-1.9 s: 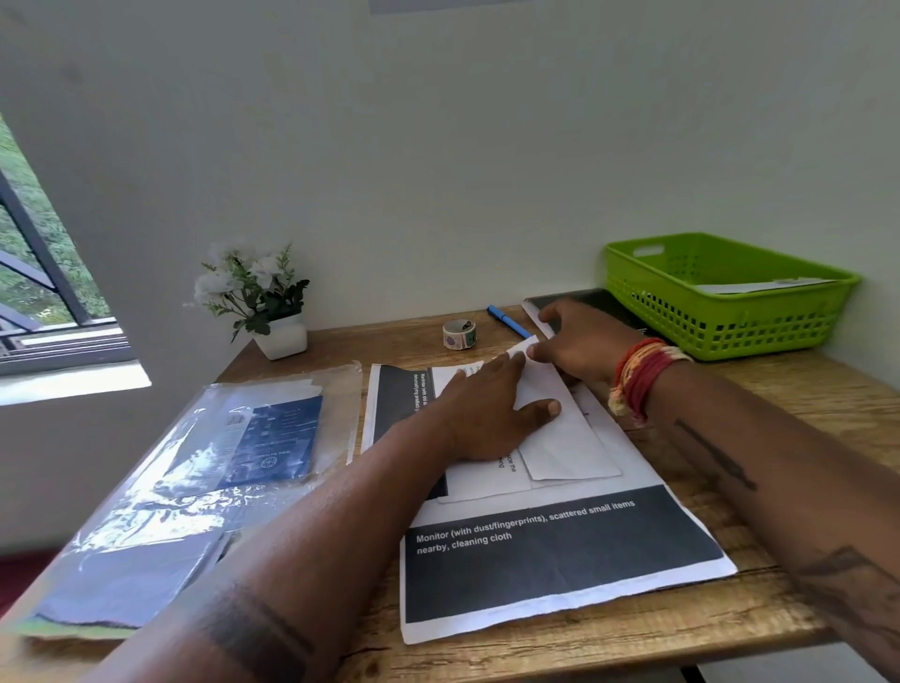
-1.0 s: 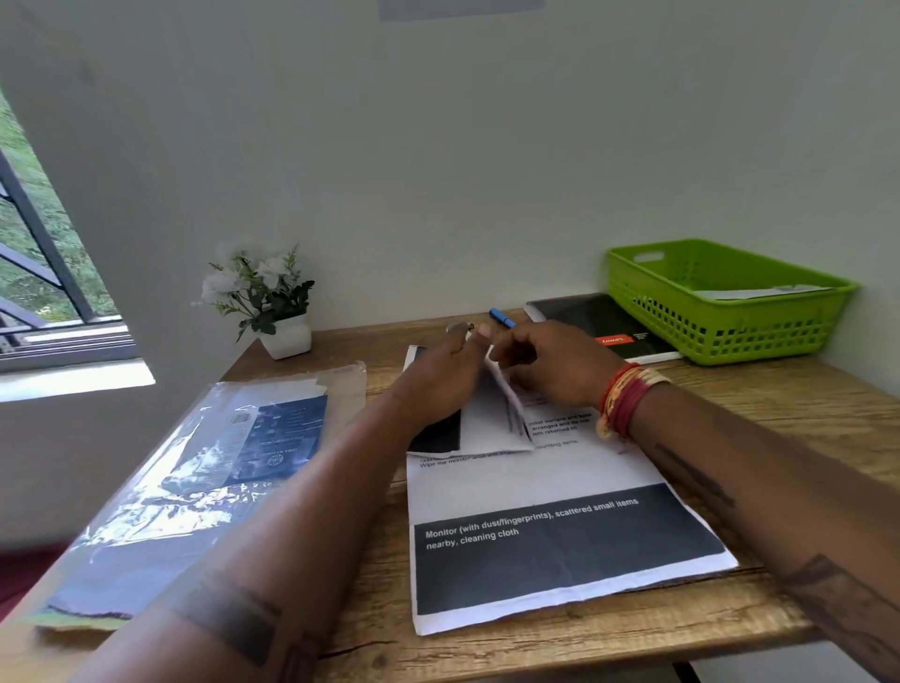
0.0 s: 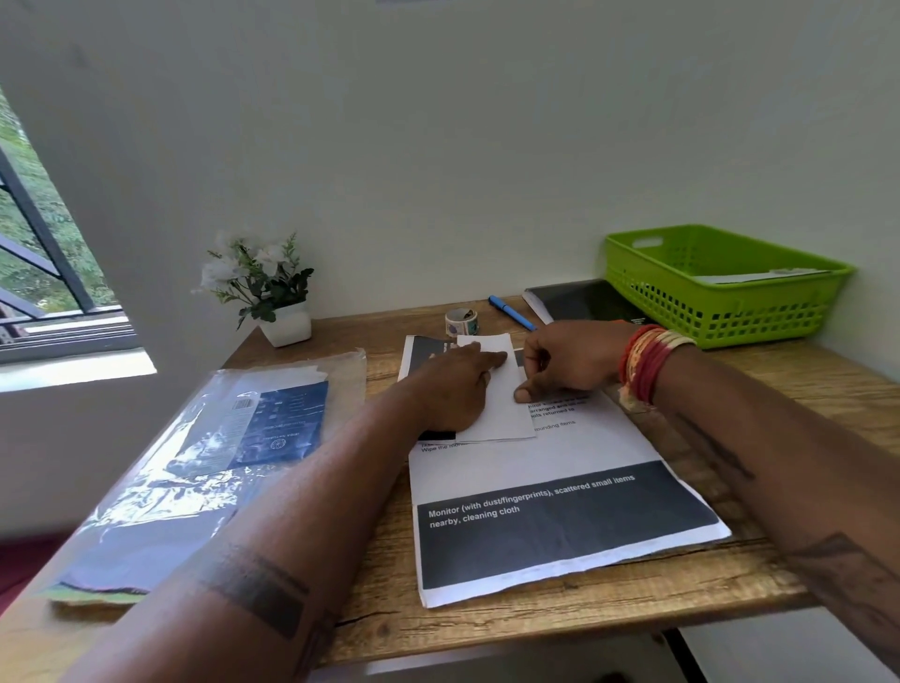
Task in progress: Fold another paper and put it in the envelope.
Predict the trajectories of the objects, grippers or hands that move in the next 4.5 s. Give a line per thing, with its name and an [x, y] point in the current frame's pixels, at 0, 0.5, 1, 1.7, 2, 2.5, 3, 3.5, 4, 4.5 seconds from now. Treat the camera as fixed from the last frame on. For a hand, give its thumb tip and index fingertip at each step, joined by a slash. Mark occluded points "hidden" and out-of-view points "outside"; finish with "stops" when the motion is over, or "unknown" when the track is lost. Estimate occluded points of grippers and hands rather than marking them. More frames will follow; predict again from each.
folded printed paper: [495, 397] [496, 398] [495, 398] [498, 397] [507, 402] [532, 403] [537, 391] [484, 391] [455, 392] [463, 404]
left hand: [483, 371]/[500, 348] [486, 370]/[503, 349] [482, 371]/[501, 348] [481, 379]/[501, 348] [497, 373]/[499, 339] [526, 378]/[519, 338] [523, 375]/[505, 366] [459, 364]/[473, 361] [428, 324]/[432, 312] [447, 360]/[456, 341]
right hand: [512, 396]/[531, 382] [522, 402]/[537, 388] [526, 353]/[509, 357] [530, 340]/[500, 331] [517, 325]/[520, 327] [524, 309]/[528, 311] [524, 299]/[528, 295] [495, 364]/[490, 358] [471, 367]/[482, 370] [470, 375]/[481, 371]

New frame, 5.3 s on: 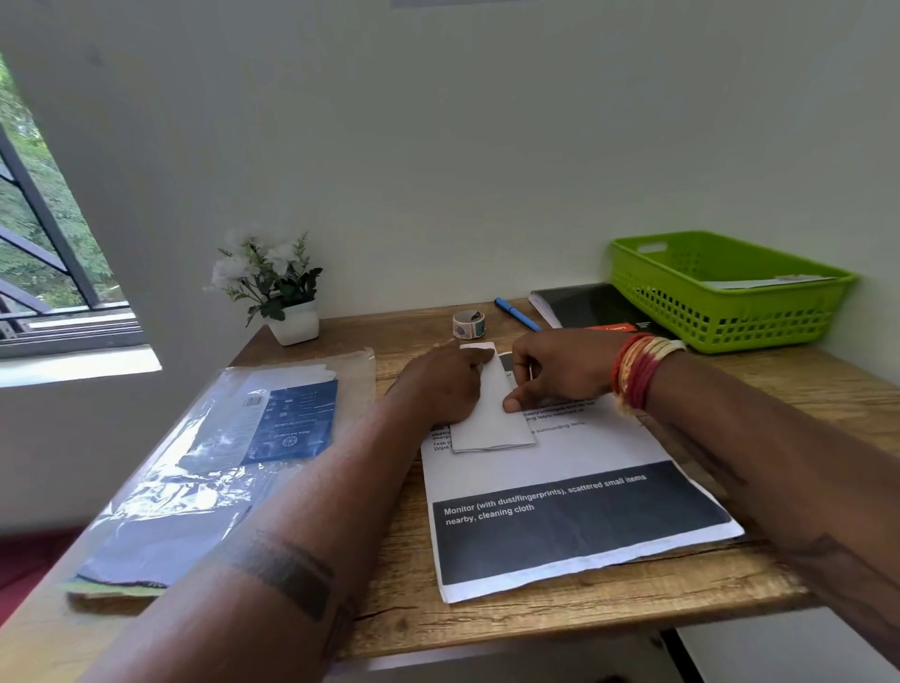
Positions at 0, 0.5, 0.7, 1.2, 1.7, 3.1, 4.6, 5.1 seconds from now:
white envelope: hidden hidden hidden hidden hidden hidden [114, 203] [323, 401]
left hand: [473, 362]/[489, 344] [473, 364]/[488, 345] [473, 365]/[488, 345] [473, 365]/[486, 344] [474, 365]/[490, 349] [425, 337]/[440, 329] [119, 257]/[109, 173] [381, 335]/[379, 310]
right hand: [501, 406]/[522, 385] [518, 424]/[534, 403] [518, 384]/[502, 383] [515, 358]/[489, 353] [492, 343]/[488, 347] [451, 375]/[452, 353] [197, 168]/[107, 145] [426, 316]/[432, 320]

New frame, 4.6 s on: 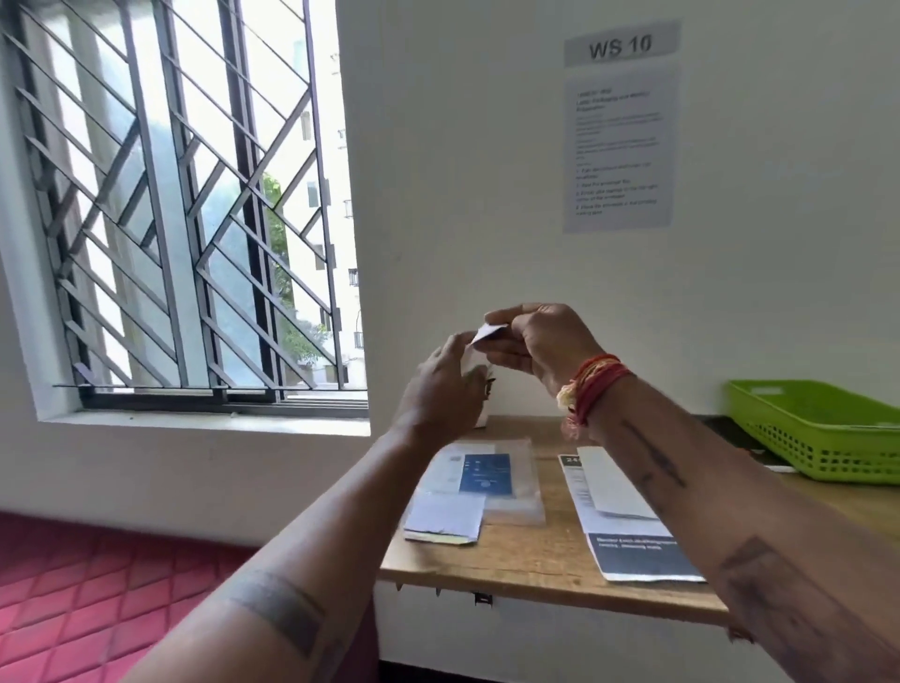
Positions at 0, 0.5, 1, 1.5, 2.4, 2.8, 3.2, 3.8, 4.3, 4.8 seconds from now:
folded printed paper: [613, 483] [613, 483] [633, 478] [634, 476] [659, 418] [641, 419] [639, 422] [621, 435] [615, 448] [620, 443]
white envelope: [482, 345] [516, 457] [505, 467] [515, 463] [507, 466] [507, 466] [508, 466] [506, 467] [505, 466] [507, 449]
left hand: [483, 365]/[477, 333] [558, 421]/[555, 406] [607, 472]/[608, 453] [619, 481]/[610, 458] [618, 480]/[595, 449] [619, 477]/[593, 447] [622, 475]/[593, 437] [622, 476]/[592, 434] [622, 478]/[591, 431] [610, 475]/[582, 427]
right hand: [516, 335]/[487, 325] [586, 413]/[588, 417] [621, 441]/[616, 442] [622, 447]/[622, 434] [668, 417]/[654, 418] [645, 426]/[637, 423] [644, 425]/[639, 417] [611, 446]/[608, 433] [630, 449]/[637, 429] [633, 453]/[631, 448]

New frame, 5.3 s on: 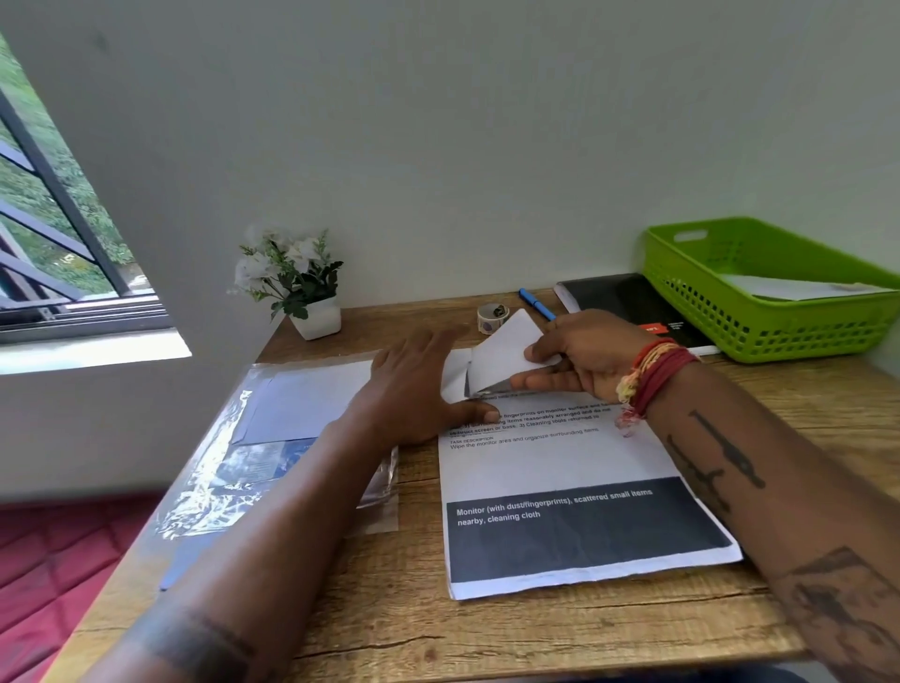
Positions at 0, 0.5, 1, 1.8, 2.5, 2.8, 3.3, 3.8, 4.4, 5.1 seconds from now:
white envelope: [345, 396] [347, 396] [356, 388] [371, 391] [382, 404] [382, 404] [382, 404] [380, 403] [389, 397] [525, 267]
left hand: [500, 412]/[465, 326] [498, 403]/[465, 325] [502, 393]/[465, 309] [521, 391]/[491, 307] [488, 390]/[495, 365] [487, 390]/[496, 356] [474, 390]/[493, 370] [510, 379]/[499, 373] [501, 342]/[499, 341] [493, 192]/[495, 221]
right hand: [529, 360]/[527, 350] [498, 367]/[503, 361] [492, 361]/[507, 363] [498, 364]/[483, 369] [520, 366]/[519, 367] [511, 370]/[510, 379] [497, 391]/[521, 389] [502, 419]/[523, 404] [493, 387]/[526, 393] [520, 286]/[536, 217]

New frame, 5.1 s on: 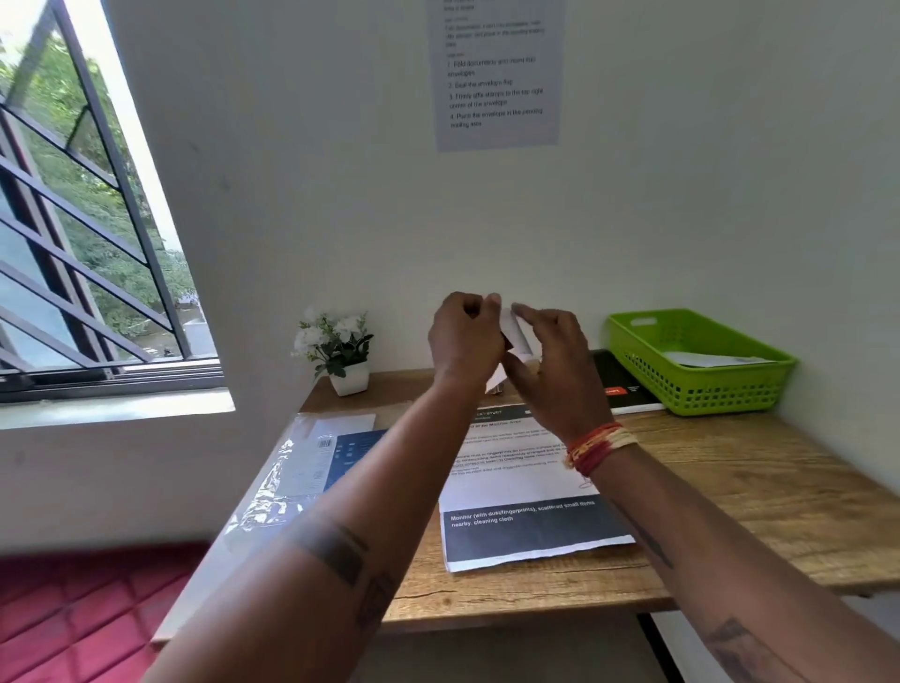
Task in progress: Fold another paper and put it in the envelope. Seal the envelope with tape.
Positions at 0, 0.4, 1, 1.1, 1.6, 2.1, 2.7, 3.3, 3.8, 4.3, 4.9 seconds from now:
white envelope: [512, 338] [497, 397] [511, 448] [510, 449] [513, 450] [524, 450] [516, 445] stops
left hand: [490, 291]/[491, 308] [437, 384]/[438, 393] [425, 437]/[428, 418] [457, 434]/[459, 417] [505, 453]/[492, 422] [504, 453]/[492, 423] [474, 399]/[484, 400] [479, 385]/[480, 370] [479, 372]/[480, 366] [488, 366]/[486, 366] [493, 368]/[495, 365]
right hand: [508, 349]/[517, 307] [529, 413]/[499, 375] [489, 457]/[495, 429] [494, 456]/[495, 429] [519, 451]/[527, 419] [556, 445]/[573, 418] [514, 380]/[499, 373] [501, 379]/[497, 376] [499, 372]/[497, 373] [504, 372]/[502, 376] [513, 346]/[511, 357]

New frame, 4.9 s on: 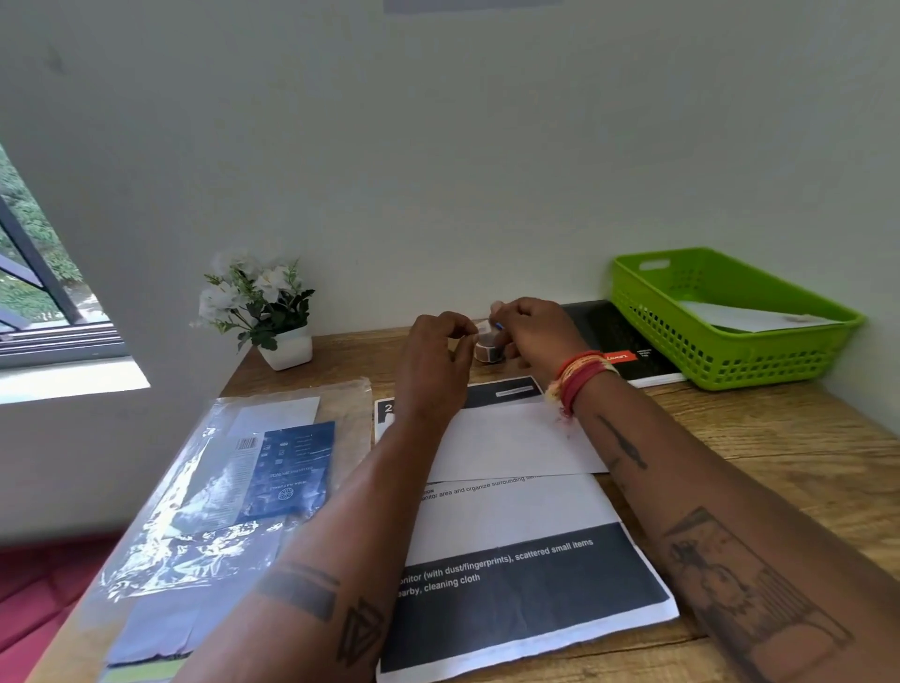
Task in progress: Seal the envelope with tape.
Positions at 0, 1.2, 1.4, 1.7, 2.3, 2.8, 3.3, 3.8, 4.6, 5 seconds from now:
small piece of tape: [475, 325] [520, 364] [528, 370] [531, 367] [599, 403] [594, 403] [597, 404] [598, 405] [602, 407] [595, 403]
left hand: [471, 336]/[474, 333] [516, 355]/[517, 342] [519, 360]/[522, 339] [522, 365]/[516, 340] [577, 409]/[583, 400] [582, 414]/[584, 401] [583, 418]/[598, 406] [575, 410]/[601, 408] [575, 411]/[607, 398] [565, 411]/[597, 396]
right hand: [497, 305]/[495, 319] [519, 360]/[530, 368] [525, 377]/[530, 363] [530, 370]/[534, 362] [603, 401]/[615, 402] [593, 402]/[603, 403] [594, 402]/[604, 407] [605, 401]/[619, 405] [600, 400]/[627, 397] [591, 391]/[624, 394]

